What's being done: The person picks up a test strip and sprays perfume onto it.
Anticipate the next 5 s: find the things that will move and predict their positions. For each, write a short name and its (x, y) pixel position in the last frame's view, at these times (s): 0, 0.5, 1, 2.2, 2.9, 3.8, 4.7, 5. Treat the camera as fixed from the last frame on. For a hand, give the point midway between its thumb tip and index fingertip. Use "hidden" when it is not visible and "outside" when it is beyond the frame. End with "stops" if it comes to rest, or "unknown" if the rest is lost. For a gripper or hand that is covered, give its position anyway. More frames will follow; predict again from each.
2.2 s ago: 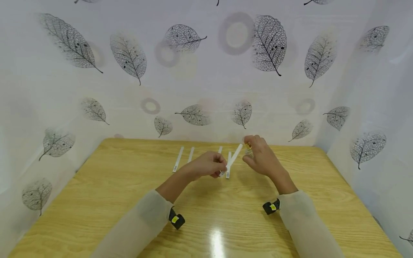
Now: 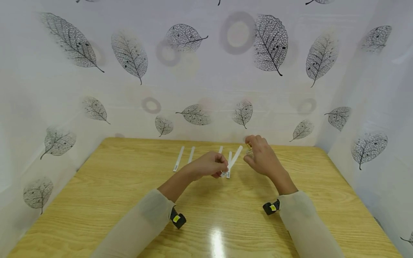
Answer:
white paper test strip: (233, 161) (233, 162) (226, 160) (208, 155) (203, 156) (206, 149) stops
left hand: (227, 169) (226, 169) (221, 166) (204, 160) (199, 163) (195, 165) (207, 165) (210, 166)

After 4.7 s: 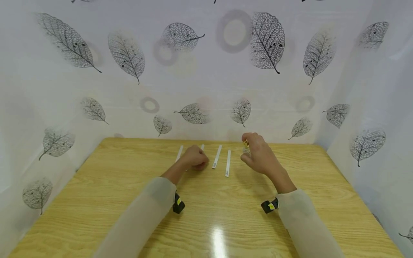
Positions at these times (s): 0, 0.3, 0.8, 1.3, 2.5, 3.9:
left hand: (206, 164) (209, 165) (215, 166) (215, 167) (212, 165) (209, 165)

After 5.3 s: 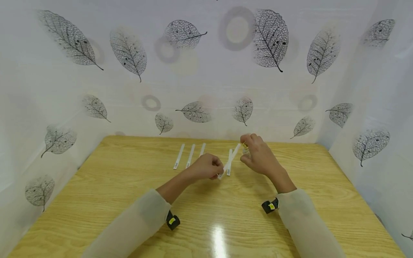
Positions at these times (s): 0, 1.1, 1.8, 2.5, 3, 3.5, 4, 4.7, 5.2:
white paper test strip: (230, 161) (229, 162) (229, 162) (228, 162) (228, 162) (226, 160) (221, 156) (215, 151) (211, 153)
left hand: (223, 172) (222, 172) (222, 172) (222, 172) (222, 172) (220, 170) (217, 165) (211, 158) (208, 160)

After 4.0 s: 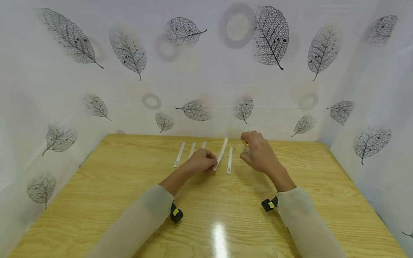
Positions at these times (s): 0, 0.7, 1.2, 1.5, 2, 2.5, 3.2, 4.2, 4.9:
white paper test strip: (221, 154) (215, 149) (211, 151) (211, 151) (211, 152) (211, 145) stops
left hand: (217, 163) (212, 157) (208, 159) (208, 159) (209, 159) (214, 158) (223, 167) (228, 173) (221, 172)

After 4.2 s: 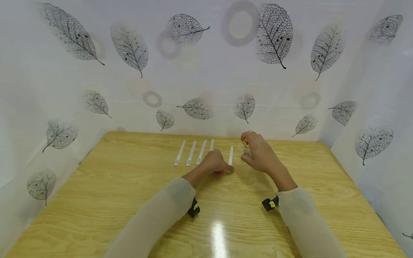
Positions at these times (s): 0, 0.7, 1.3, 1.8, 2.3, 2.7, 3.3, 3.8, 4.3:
white paper test strip: (230, 158) (235, 163) (236, 159) (234, 157) (228, 151) (229, 150) (231, 149) (235, 150) (237, 152)
left hand: (229, 172) (222, 171) (220, 171) (222, 169) (222, 164) (223, 163) (226, 162) (229, 163) (231, 166)

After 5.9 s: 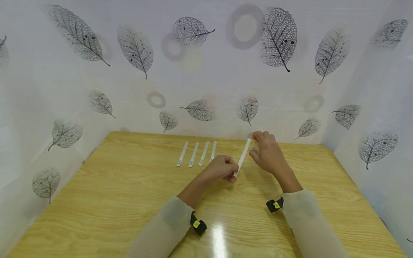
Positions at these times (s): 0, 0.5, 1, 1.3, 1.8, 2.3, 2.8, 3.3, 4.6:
white paper test strip: (243, 156) (243, 157) (244, 157) (244, 157) (243, 157) (241, 156) (236, 153) (227, 150) (223, 153)
left hand: (236, 170) (236, 170) (237, 171) (237, 170) (237, 171) (235, 170) (232, 166) (225, 162) (220, 164)
right hand: (253, 144) (253, 144) (254, 144) (254, 143) (255, 143) (254, 143) (251, 142) (249, 145) (245, 150)

